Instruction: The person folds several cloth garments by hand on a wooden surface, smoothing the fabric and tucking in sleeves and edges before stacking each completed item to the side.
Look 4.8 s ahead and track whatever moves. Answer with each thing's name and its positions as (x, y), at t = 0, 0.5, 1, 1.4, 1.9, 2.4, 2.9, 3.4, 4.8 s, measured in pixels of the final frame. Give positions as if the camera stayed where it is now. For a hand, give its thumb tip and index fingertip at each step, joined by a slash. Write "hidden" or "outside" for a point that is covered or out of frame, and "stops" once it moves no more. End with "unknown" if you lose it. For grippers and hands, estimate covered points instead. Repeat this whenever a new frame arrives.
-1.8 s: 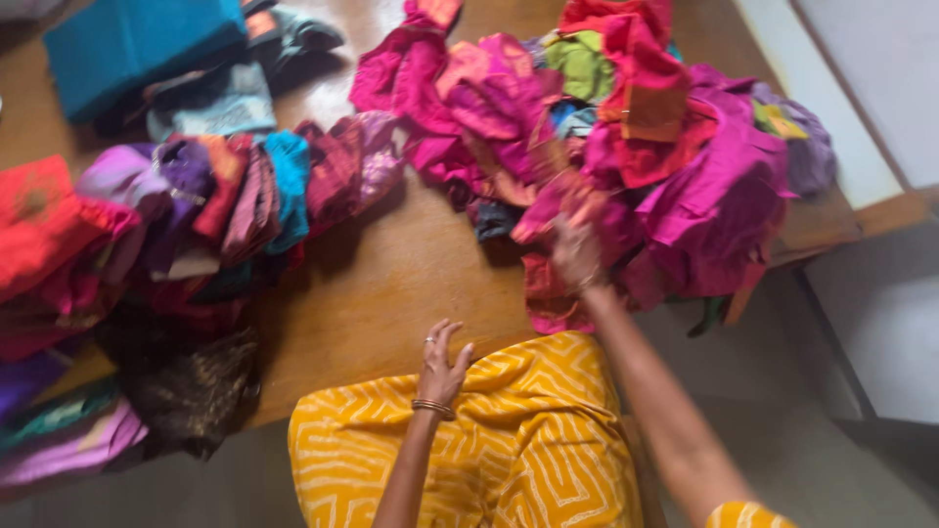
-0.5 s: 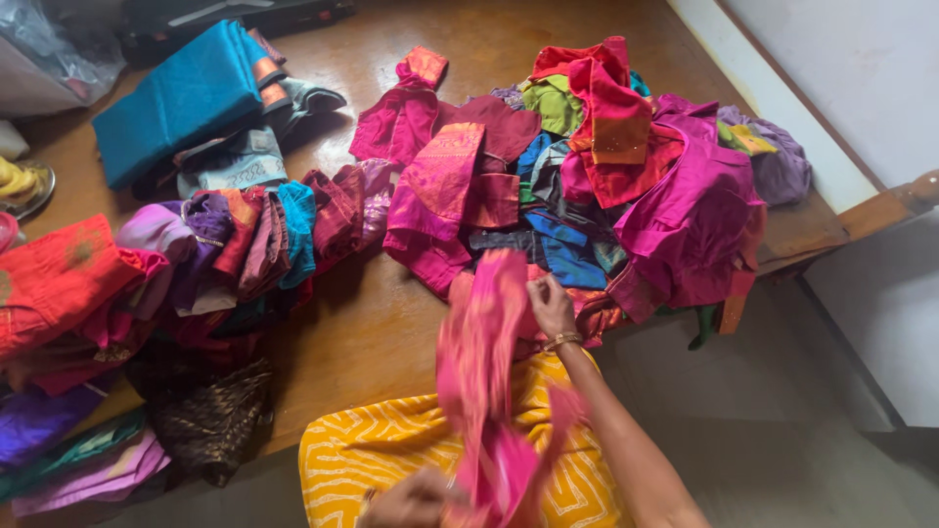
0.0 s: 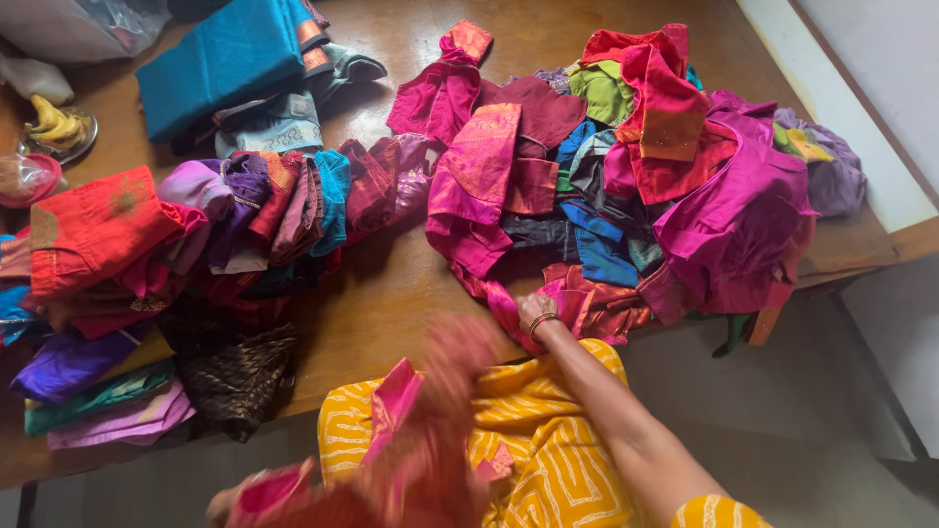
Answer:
pink and gold patterned blouse with tie strings: (403, 462) (398, 433) (413, 418) (446, 351) (490, 314) (482, 350) (498, 328) (536, 309) (451, 361)
bright magenta blouse with orange-gold borders: (472, 198) (664, 84) (650, 195) stops
left hand: (307, 475)/(323, 446) (331, 445)/(341, 408) (364, 396)/(377, 362) (428, 329)/(431, 281) (406, 337)/(403, 329) (464, 322)/(469, 308) (451, 377)/(412, 332) (377, 382)/(381, 362) (320, 429)/(322, 412)
right hand: (507, 315)/(514, 270) (739, 114)/(786, 93) (583, 232)/(575, 211) (471, 287)/(457, 273) (560, 212)/(556, 200) (505, 313)/(491, 288) (553, 281)/(549, 265) (718, 238)/(716, 218) (596, 298)/(587, 290)

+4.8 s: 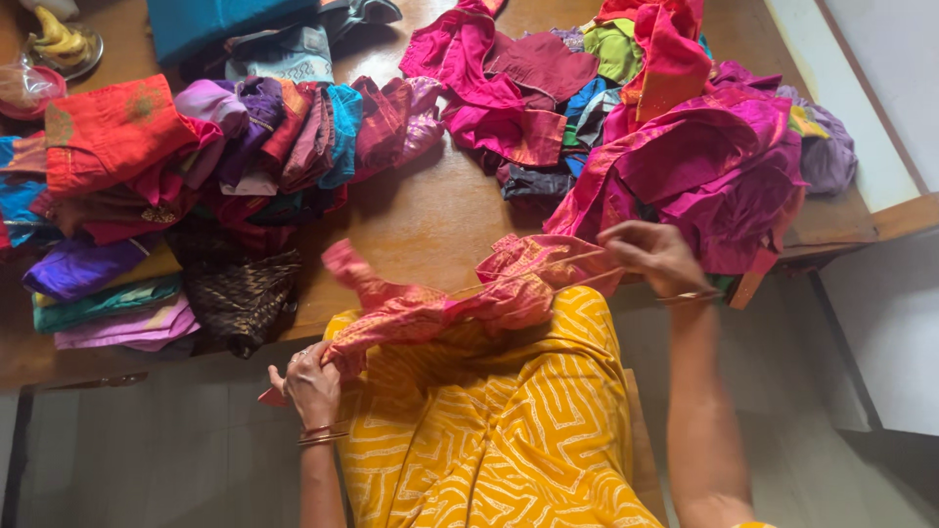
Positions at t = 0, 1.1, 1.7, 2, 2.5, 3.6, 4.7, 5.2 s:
pink and gold patterned blouse with tie strings: (462, 301) (437, 311) (440, 316) (447, 314) (454, 283) (484, 269) (475, 357) (478, 308)
left hand: (328, 360)/(331, 344) (405, 348)/(405, 322) (413, 365)/(409, 355) (398, 353)/(405, 336) (360, 262)/(359, 251) (470, 243)/(465, 249) (468, 245)/(474, 234) (467, 263)/(477, 251)
right hand: (611, 245)/(602, 239) (488, 208)/(480, 202) (504, 259)/(505, 252) (522, 245)/(528, 231) (586, 229)/(576, 208) (506, 263)/(493, 238) (507, 286)/(494, 273) (494, 264)/(488, 249)

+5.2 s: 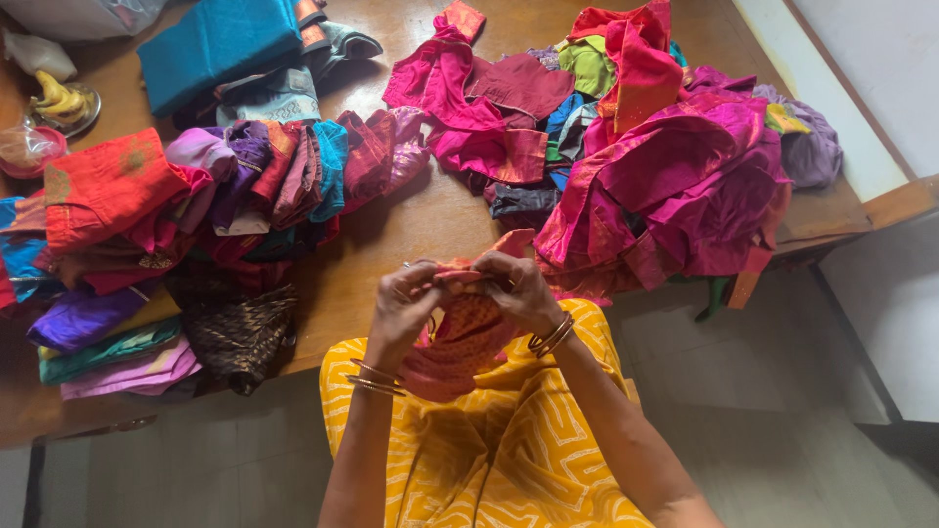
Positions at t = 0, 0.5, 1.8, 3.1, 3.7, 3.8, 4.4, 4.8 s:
pink and gold patterned blouse with tie strings: (462, 330) (435, 303) (433, 259) (455, 265) (486, 222) (505, 221) (466, 258) (468, 245)
left hand: (447, 287)/(456, 274) (388, 256)/(396, 248) (338, 231)/(335, 229) (410, 311)/(427, 266) (436, 283)/(439, 262) (424, 309)/(428, 279) (429, 337)/(398, 288) (471, 283)/(447, 258)
right hand: (476, 285)/(468, 271) (529, 319)/(517, 304) (515, 214)/(510, 216) (504, 177)/(505, 166) (528, 137)/(552, 98) (571, 118)/(597, 84) (530, 170)/(544, 127) (493, 190)/(499, 138)

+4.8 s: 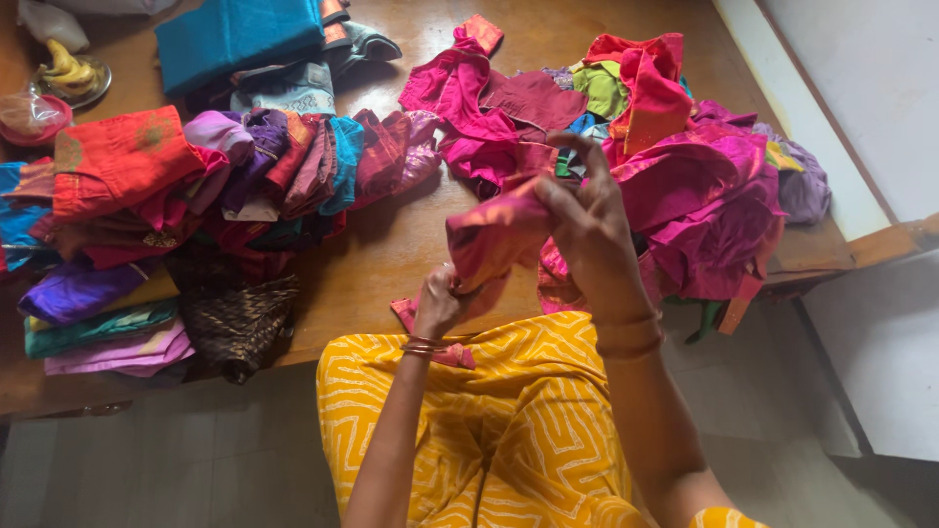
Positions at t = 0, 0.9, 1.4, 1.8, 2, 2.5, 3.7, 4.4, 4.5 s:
pink and gold patterned blouse with tie strings: (496, 242) (501, 299) (470, 300) (481, 333) (470, 334) (474, 274) (436, 357) (421, 327) (427, 311)
left hand: (488, 283)/(463, 256) (453, 294)/(463, 284) (483, 308)/(479, 302) (488, 319)/(488, 306) (476, 309)/(472, 294) (423, 301)/(456, 288) (391, 347)/(404, 324) (369, 329)/(381, 309) (385, 319)/(392, 306)
right hand: (542, 187)/(550, 137) (588, 253)/(574, 237) (538, 284)/(534, 231) (483, 340)/(473, 271) (503, 322)/(490, 299) (502, 323)/(476, 295) (501, 259)/(491, 276) (546, 246)/(529, 242) (557, 223)/(545, 217)

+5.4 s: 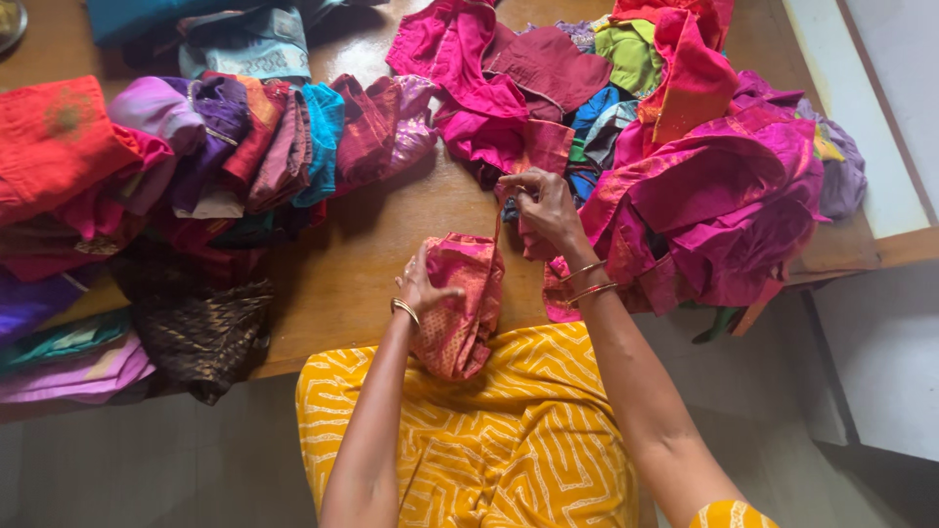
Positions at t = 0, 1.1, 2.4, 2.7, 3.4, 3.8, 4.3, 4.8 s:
pink and gold patterned blouse with tie strings: (459, 305) (438, 339) (467, 297) (461, 286) (459, 310) (440, 340) (294, 357) (157, 307)
left hand: (462, 299)/(423, 240) (414, 400)/(420, 389) (472, 312)/(466, 277) (472, 313)/(467, 278) (442, 314)/(404, 280) (433, 324)/(427, 306) (303, 357)/(288, 329) (186, 326)/(177, 356)
right hand: (521, 194)/(503, 182) (436, 331)/(423, 313) (459, 305)/(458, 270) (456, 305)/(461, 269) (490, 286)/(522, 254) (472, 317)/(472, 306) (429, 322)/(429, 281) (478, 333)/(475, 318)

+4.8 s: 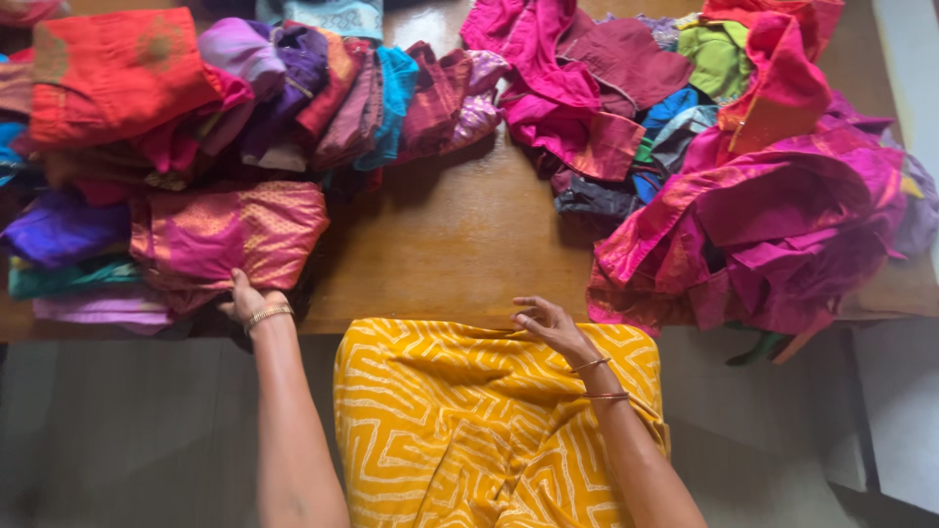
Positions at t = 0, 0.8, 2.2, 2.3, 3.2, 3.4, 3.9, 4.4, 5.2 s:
pink and gold patterned blouse with tie strings: (227, 239) (242, 233) (280, 240) stops
bright magenta blouse with orange-gold borders: (734, 205) (734, 205) (707, 215) (691, 213) (584, 254) (547, 263) (561, 252) (501, 283) (510, 294)
left hand: (232, 266)/(219, 294) (270, 287)/(272, 233) (533, 362)/(520, 334) (535, 317)/(523, 295) (517, 297)/(536, 275) (456, 274)/(473, 252) (446, 262)/(443, 249) (437, 319)/(438, 295) (421, 244)/(430, 196)
right hand: (520, 317)/(516, 302) (559, 331)/(555, 315) (617, 233)/(621, 216) (614, 241)/(612, 226) (613, 244)/(592, 208) (612, 227)/(601, 222) (673, 267)/(691, 244) (600, 280)/(609, 268) (656, 270)/(640, 238)

